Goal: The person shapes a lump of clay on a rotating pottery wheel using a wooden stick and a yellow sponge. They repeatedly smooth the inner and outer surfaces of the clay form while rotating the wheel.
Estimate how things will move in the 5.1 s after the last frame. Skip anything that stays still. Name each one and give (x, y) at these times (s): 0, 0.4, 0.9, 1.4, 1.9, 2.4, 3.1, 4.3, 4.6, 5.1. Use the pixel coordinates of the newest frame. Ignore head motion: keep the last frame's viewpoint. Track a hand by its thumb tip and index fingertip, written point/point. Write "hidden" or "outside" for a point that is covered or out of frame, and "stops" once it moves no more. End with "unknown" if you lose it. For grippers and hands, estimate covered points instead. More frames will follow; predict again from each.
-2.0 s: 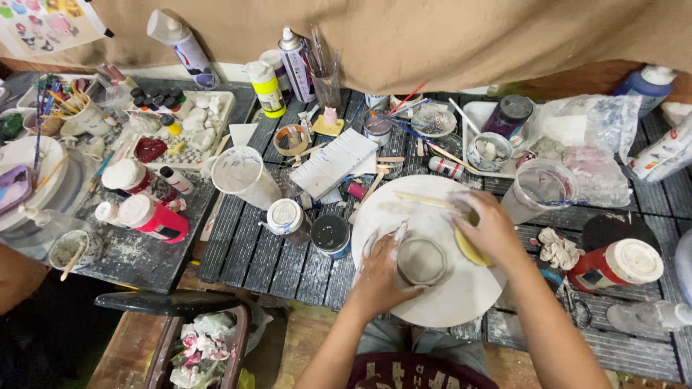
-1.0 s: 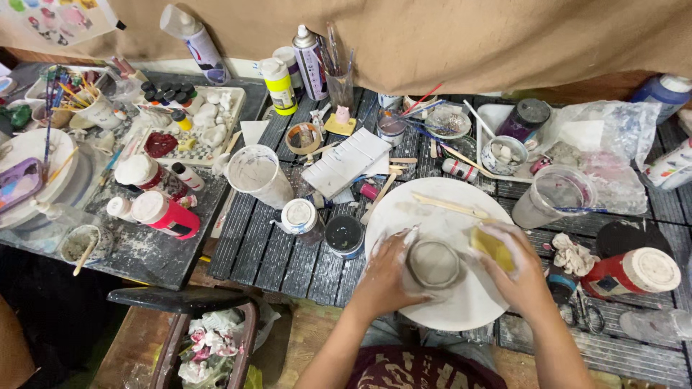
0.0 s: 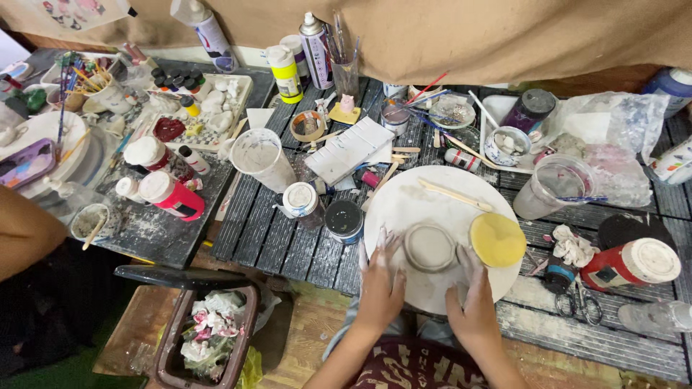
flat wooden sculpting stick: (455, 194) (455, 194) (455, 194) (455, 194) (455, 194) (449, 197) (469, 201) (498, 214) (463, 225) (465, 236)
left hand: (401, 271)/(394, 236) (406, 275)/(383, 231) (408, 276)/(389, 232) (409, 274)/(394, 234) (406, 238)/(400, 207) (401, 230)/(398, 204) (400, 225)/(408, 210) (402, 218)/(407, 204) (397, 222)/(403, 205) (394, 225)/(397, 209)
right hand: (452, 287)/(471, 249) (456, 284)/(471, 244) (461, 286)/(468, 240) (469, 285)/(474, 236) (457, 253)/(450, 210) (471, 220)/(460, 197) (453, 203)/(455, 191) (490, 215)/(488, 213) (463, 230)/(459, 221) (462, 243)/(455, 233)

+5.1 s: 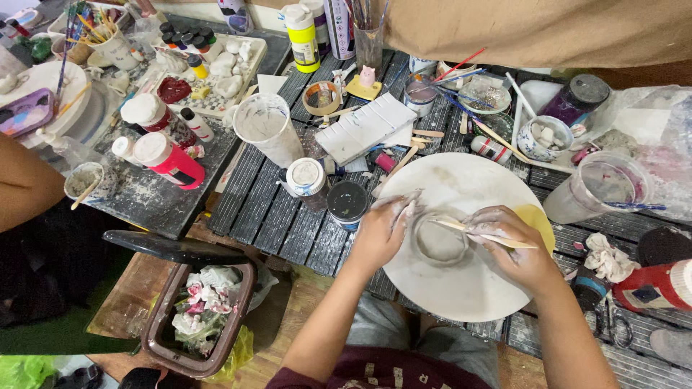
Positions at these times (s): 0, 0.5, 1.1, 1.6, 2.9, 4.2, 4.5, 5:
flat wooden sculpting stick: (484, 234) (479, 234) (482, 237) (482, 237) (473, 236) (516, 210) (493, 220) (474, 223)
left hand: (407, 215)/(412, 197) (407, 219)/(412, 199) (410, 220)/(413, 196) (414, 221)/(420, 196) (413, 220)/(420, 199) (411, 223)/(414, 197) (425, 277)/(421, 206) (424, 273)/(406, 212)
right hand: (481, 241)/(474, 229) (476, 242)/(472, 232) (479, 241)/(472, 234) (482, 241)/(472, 234) (463, 238)/(461, 229) (531, 212)/(520, 204) (505, 224)/(498, 216) (479, 229)/(477, 219)

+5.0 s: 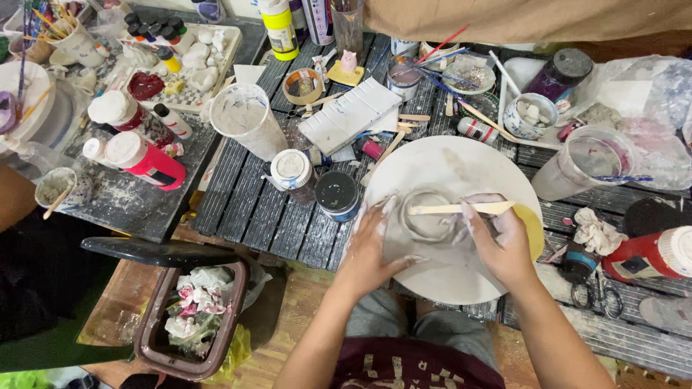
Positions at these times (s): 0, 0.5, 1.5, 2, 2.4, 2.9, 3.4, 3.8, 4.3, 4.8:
small gray clay bowl: (429, 217) (426, 218) (426, 216) (429, 217) (429, 218) (432, 221) (444, 231) (443, 233) (445, 234) (453, 235)
flat wooden sculpting stick: (462, 209) (455, 209) (454, 199) (456, 195) (453, 192) (501, 181) (498, 253) (478, 247) (467, 251) (495, 253)
left hand: (414, 262)/(392, 201) (415, 252)/(395, 203) (432, 258)/(401, 196) (439, 248)/(406, 184) (441, 253)/(409, 181) (435, 260)/(407, 186) (427, 206)/(432, 174) (426, 208)/(429, 179) (424, 212)/(430, 182) (432, 227)/(435, 191)
right hand: (467, 214)/(464, 204) (458, 212)/(456, 207) (450, 190)/(447, 193) (452, 194)/(448, 189) (447, 192)/(451, 181) (498, 183)/(490, 179) (496, 260)/(486, 240) (485, 264)/(469, 241) (480, 266)/(458, 245) (503, 270)/(487, 246)

